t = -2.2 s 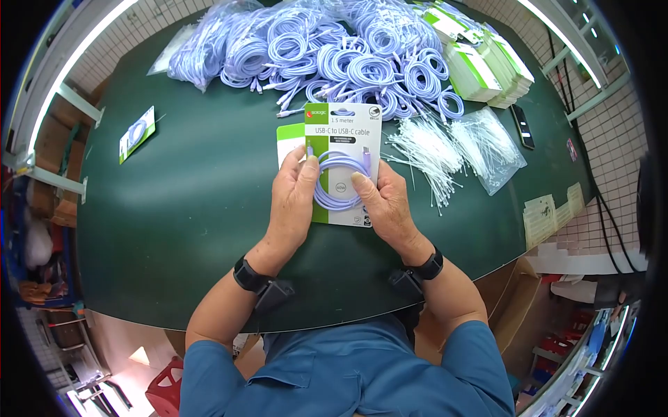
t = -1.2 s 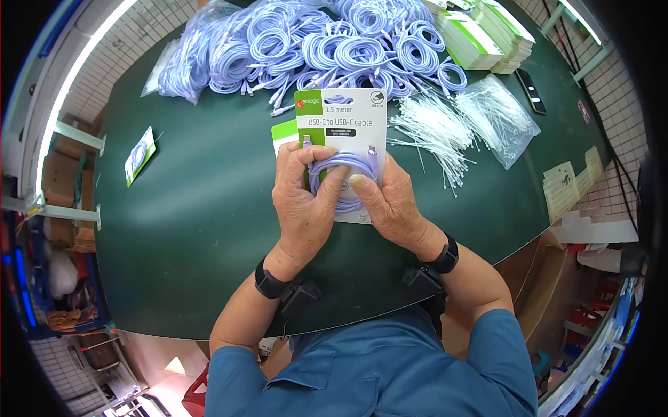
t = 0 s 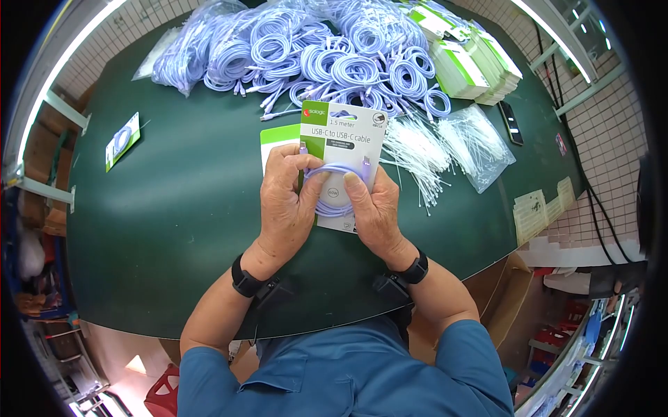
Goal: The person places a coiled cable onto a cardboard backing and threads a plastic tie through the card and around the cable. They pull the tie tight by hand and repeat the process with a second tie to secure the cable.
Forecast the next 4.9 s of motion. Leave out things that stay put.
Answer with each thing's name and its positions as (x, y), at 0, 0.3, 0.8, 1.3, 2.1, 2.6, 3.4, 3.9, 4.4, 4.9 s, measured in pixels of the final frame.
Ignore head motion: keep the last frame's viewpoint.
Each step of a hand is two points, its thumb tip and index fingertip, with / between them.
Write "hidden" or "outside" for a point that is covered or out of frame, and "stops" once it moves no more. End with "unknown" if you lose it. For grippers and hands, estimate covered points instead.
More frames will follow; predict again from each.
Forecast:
green and white cardboard backing card: (339, 166) (332, 171) (347, 156) (348, 160) (348, 158) (311, 198) (330, 189) (335, 185) (335, 186) (311, 166)
coiled lavender USB cable: (334, 190) (330, 194) (348, 177) (350, 183) (343, 181) (306, 207) (335, 192) (340, 190) (339, 191) (311, 170)
left hand: (325, 174)/(319, 163) (332, 177)/(329, 164) (339, 203)/(350, 184) (351, 219)/(357, 207) (332, 204)/(328, 180) (292, 198)/(264, 142) (323, 190)/(314, 165) (333, 185)/(326, 166) (332, 185)/(325, 167) (293, 161)/(289, 146)
right hand: (349, 174)/(339, 162) (344, 175)/(332, 160) (365, 153)/(351, 147) (362, 164)/(348, 160) (360, 171)/(350, 158) (393, 175)/(427, 130) (341, 183)/(352, 167) (347, 183)/(356, 168) (345, 181)/(347, 166) (403, 145)/(406, 131)

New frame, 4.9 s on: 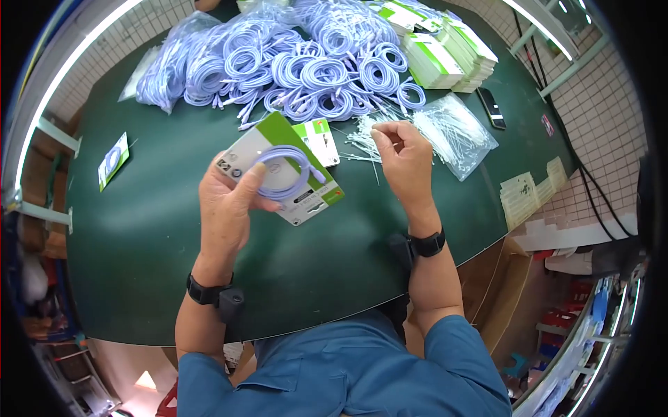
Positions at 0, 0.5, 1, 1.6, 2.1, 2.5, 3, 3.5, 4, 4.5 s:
green and white cardboard backing card: (280, 169) (269, 170) (257, 158) (274, 164) (274, 164) (266, 159) (262, 161) (266, 164) (273, 171) (272, 172)
coiled lavender USB cable: (280, 173) (269, 168) (264, 166) hidden hidden hidden hidden hidden hidden hidden
white plastic zip tie: hidden hidden hidden (355, 151) (346, 139) (336, 170) (340, 172) (348, 136) (362, 196) (340, 211)
left hand: (261, 166)/(258, 152) (245, 157)/(247, 145) (240, 171)/(248, 155) (273, 183)/(267, 163) (287, 186)/(277, 168) (282, 185)/(272, 169) (277, 186)/(268, 171) (280, 190)/(272, 177) (289, 196)/(270, 191) (293, 202)/(272, 198)
right hand: (371, 140)/(372, 126) (374, 162)/(380, 159) (380, 145)/(384, 142) (356, 146)/(357, 150) (342, 155)/(341, 160) (337, 167)/(337, 159) (336, 166)/(336, 162) (348, 149)/(346, 146) (329, 187)/(337, 180) (311, 203)/(317, 197)

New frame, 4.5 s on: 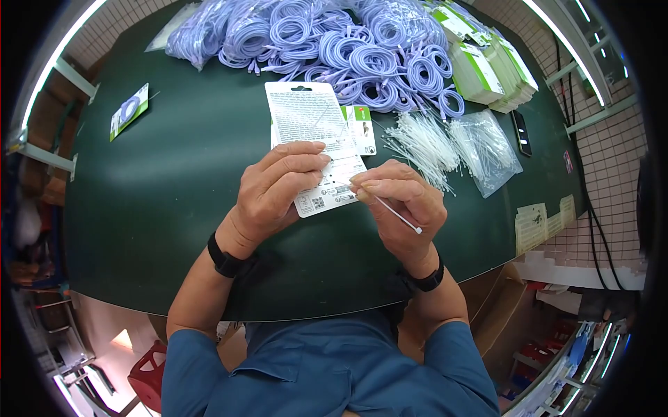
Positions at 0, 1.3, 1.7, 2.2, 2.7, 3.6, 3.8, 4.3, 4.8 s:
green and white cardboard backing card: (316, 150) (332, 199) (378, 232) (326, 198) (331, 200) (327, 181) (328, 182) (326, 182) (336, 192)
coiled lavender USB cable: hidden hidden (371, 248) (328, 196) (331, 198) (334, 181) (335, 182) (333, 181) (340, 190)
white plastic zip tie: (386, 206) (387, 209) (387, 191) (362, 167) (338, 146) (331, 195) (335, 198) (336, 202) (350, 216)
left hand: (331, 186)/(312, 179) (352, 228)/(345, 227) (367, 237)/(358, 233) (306, 151)/(316, 153) (323, 170)/(325, 152) (318, 163)/(314, 136) (317, 164)/(316, 138) (316, 163)/(313, 138) (328, 171)/(325, 151)
right hand: (355, 192)/(367, 187) (369, 225)/(369, 214) (376, 230)/(375, 226) (357, 187)/(361, 181) (332, 187)/(342, 185) (322, 229)/(342, 228) (324, 233)/(350, 231) (328, 228)/(354, 224) (333, 199)/(345, 199)

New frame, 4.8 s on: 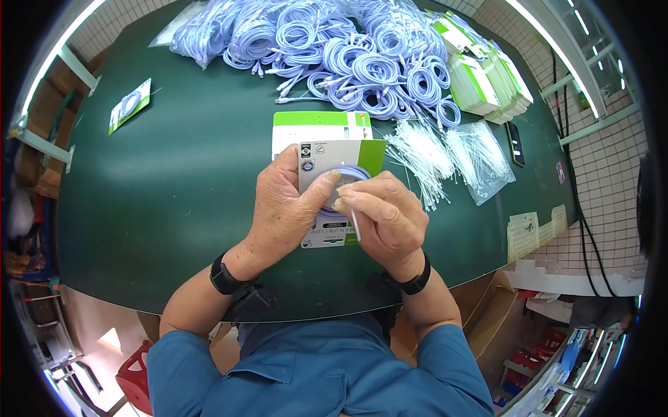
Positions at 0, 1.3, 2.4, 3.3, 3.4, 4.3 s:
white plastic zip tie: (353, 216) (353, 194) stops
right hand: (336, 200)/(350, 199) (358, 206)/(356, 195) (351, 192)/(357, 192) (358, 185)/(367, 186) (363, 179)/(374, 180) (355, 180)/(363, 180)

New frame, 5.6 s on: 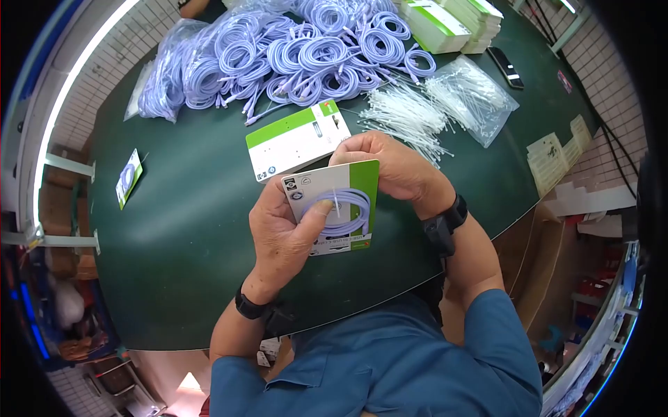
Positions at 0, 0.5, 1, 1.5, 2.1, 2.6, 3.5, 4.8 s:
green and white cardboard backing card: (333, 207) (337, 209) (328, 215) (305, 210) (295, 201) (294, 196) (321, 182) (326, 172)
coiled lavender USB cable: (338, 213) (341, 214) (333, 218) (306, 207) (297, 197) (294, 190) (319, 175) (323, 165)
white plastic zip tie: (337, 203) (340, 203) (331, 197) (303, 185) (295, 175) (302, 166) (316, 149) (321, 138)
left hand: (328, 204)/(314, 179) (329, 205)/(316, 183) (328, 204)/(310, 187) (297, 181)/(285, 171) (286, 174)/(272, 159) (279, 168)/(268, 156) (330, 203)/(328, 194) (299, 162)/(305, 151)
right hand: (336, 165)/(331, 171) (332, 173)/(333, 175) (324, 163)/(330, 165) (340, 129)/(344, 125) (313, 177)/(305, 170) (306, 171)/(309, 139) (327, 150)/(321, 148) (334, 148)/(330, 134)

